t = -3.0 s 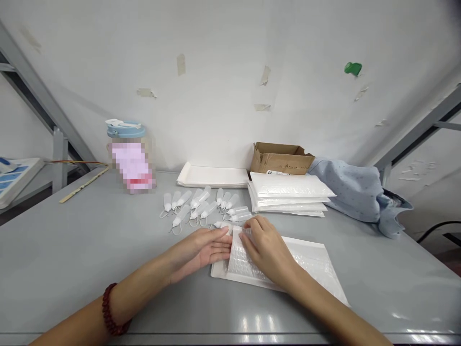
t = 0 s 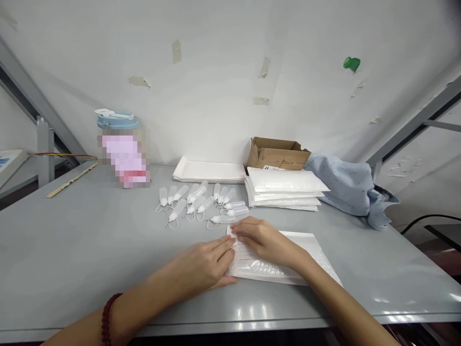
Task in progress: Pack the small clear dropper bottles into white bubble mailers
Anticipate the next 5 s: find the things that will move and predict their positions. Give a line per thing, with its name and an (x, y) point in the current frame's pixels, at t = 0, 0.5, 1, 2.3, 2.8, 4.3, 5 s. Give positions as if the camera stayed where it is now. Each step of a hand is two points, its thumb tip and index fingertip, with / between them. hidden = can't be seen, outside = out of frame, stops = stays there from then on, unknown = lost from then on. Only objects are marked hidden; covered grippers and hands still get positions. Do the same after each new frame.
white bubble mailer: (281, 257) (284, 231) (290, 174) stops
white bubble mailer: (210, 170) (210, 170) (210, 170) (211, 169) (207, 161) (269, 258) (270, 242)
left hand: (235, 280)/(232, 257) (239, 219)/(245, 226) (258, 177)/(256, 181) (204, 171)/(205, 174) (166, 162)/(167, 162) (201, 246)/(206, 253) (229, 294)/(234, 284)
right hand: (241, 236)/(229, 236) (283, 218)/(274, 214) (285, 194)/(286, 184) (291, 192)/(290, 182) (265, 208)/(266, 192) (388, 288)/(286, 251) (250, 300)/(232, 228)

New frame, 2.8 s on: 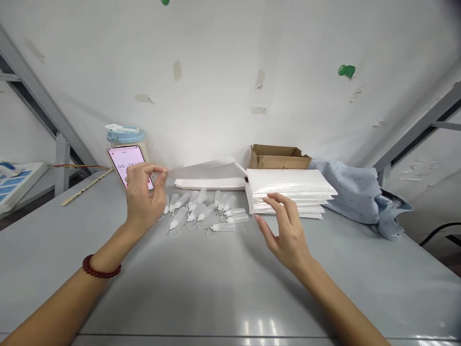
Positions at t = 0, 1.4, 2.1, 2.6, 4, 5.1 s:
white bubble mailer: (205, 170) (264, 268) (268, 252) (267, 256) (265, 253) (258, 261)
small clear dropper bottle: (178, 218) (178, 218) (178, 218) hidden (199, 210) hidden
left hand: (166, 172)/(167, 172) (198, 255)/(202, 262) (225, 306)/(230, 296) (205, 220)/(208, 221) (204, 212)/(207, 213) (210, 266)/(206, 282)
right hand: (263, 216)/(263, 200) (387, 306)/(284, 262) (248, 313)/(231, 236) (251, 266)/(234, 233) (245, 260)/(235, 221) (236, 277)/(219, 237)

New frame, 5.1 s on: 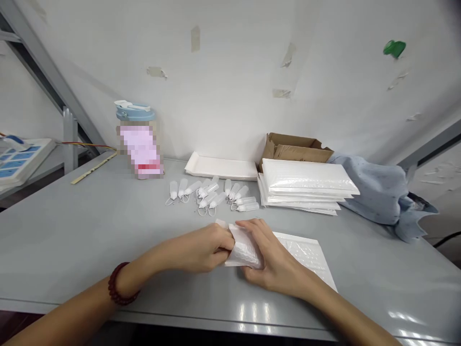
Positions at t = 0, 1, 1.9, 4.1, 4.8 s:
white bubble mailer: (277, 255) (274, 241) (282, 252) (298, 257) (281, 241)
small clear dropper bottle: (174, 189) (214, 229) hidden hidden hidden
left hand: (225, 255)/(222, 271) (208, 228)/(213, 225) (235, 237)/(220, 251) (189, 182)/(184, 180) (235, 226)/(237, 228)
right hand: (251, 268)/(234, 227) (270, 257)/(254, 218) (258, 262)/(242, 232) (291, 259)/(300, 219) (265, 253)/(254, 217)

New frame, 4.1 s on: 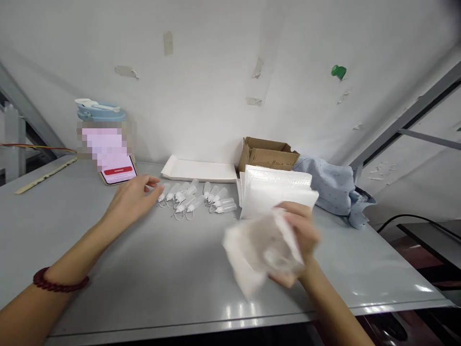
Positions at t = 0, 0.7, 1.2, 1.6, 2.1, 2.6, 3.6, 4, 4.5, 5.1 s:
white bubble mailer: (279, 198) (279, 198) (279, 198) (279, 198) (279, 198) (279, 198) (279, 198) (279, 198) (277, 207) (280, 179)
white bubble mailer: (265, 248) (252, 235) (254, 242) (252, 250) (251, 252) (252, 255) (255, 254) (261, 253) stops
left hand: (164, 185)/(160, 183) (209, 226)/(212, 227) (201, 245)/(212, 246) (213, 259)/(230, 256) (215, 255)/(231, 243) (215, 243)/(229, 242) (211, 245)/(205, 251) (216, 276)/(223, 251) (210, 292)/(223, 250) (211, 293)/(223, 251)
right hand: (260, 251)/(267, 214) (240, 249)/(228, 216) (234, 253)/(218, 225) (233, 264)/(215, 234) (227, 241)/(224, 223) (242, 229)/(238, 236) (222, 247)/(220, 243) (227, 244)/(226, 243) (289, 217)/(283, 198) (289, 194)/(277, 180)

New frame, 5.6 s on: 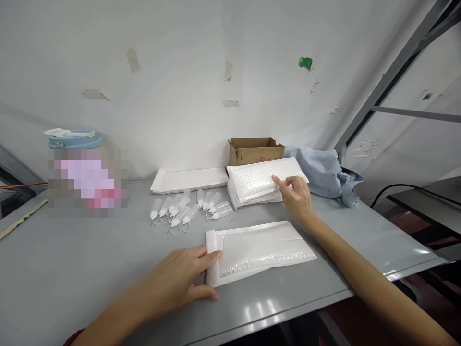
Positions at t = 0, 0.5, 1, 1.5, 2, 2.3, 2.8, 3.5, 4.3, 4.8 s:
white bubble mailer: (268, 178) (258, 174) (260, 174) (260, 173) (262, 173) (260, 174) (261, 170) (270, 171) (271, 169) (277, 169)
white bubble mailer: (259, 250) (263, 240) (264, 242) (277, 262) (276, 221) (272, 220) stops
white bubble mailer: (189, 180) (189, 180) (189, 180) (189, 180) (189, 180) (189, 180) (189, 180) (191, 178) (189, 168) (233, 233)
left hand: (217, 292)/(223, 259) (212, 256)/(213, 259) (216, 261)/(222, 238) (225, 233)/(222, 245) (246, 214)/(248, 223) (242, 214)/(246, 222) (235, 210)/(234, 219) (182, 185)/(182, 191) (160, 157)/(164, 159) (192, 226)/(195, 231)
right hand: (286, 186)/(272, 176) (274, 192)/(272, 171) (266, 199)/(268, 177) (270, 186)/(267, 172) (258, 183)/(256, 166) (257, 184)/(257, 170) (268, 177)/(262, 166) (267, 182)/(267, 161) (278, 174)/(269, 168) (270, 181)/(267, 169)

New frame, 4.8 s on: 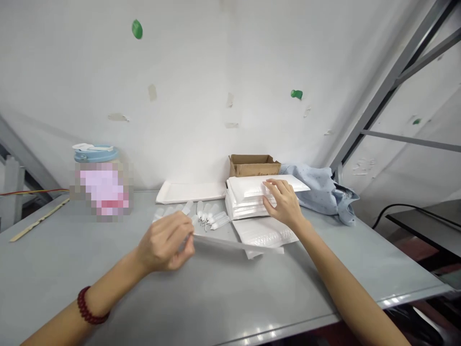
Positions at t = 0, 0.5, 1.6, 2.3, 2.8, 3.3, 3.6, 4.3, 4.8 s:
white bubble mailer: (227, 244) (219, 272) (221, 276) (223, 276) (231, 270) (233, 272) (233, 273) (235, 271) (235, 266)
small clear dropper bottle: (158, 218) (158, 218) (158, 218) (158, 218) (167, 229) (177, 243) (184, 253) hidden hidden
left hand: (190, 235)/(193, 240) (170, 229)/(164, 242) (195, 260)/(203, 257) (194, 266)/(202, 261) (170, 228)/(161, 238) unknown
right hand: (266, 196)/(262, 185) (247, 217)/(237, 202) (210, 303)/(202, 238) (214, 294)/(202, 239) (217, 276)/(203, 241) (217, 280)/(205, 238) (215, 281)/(205, 236) (219, 275)/(207, 235) (219, 272)/(207, 233)

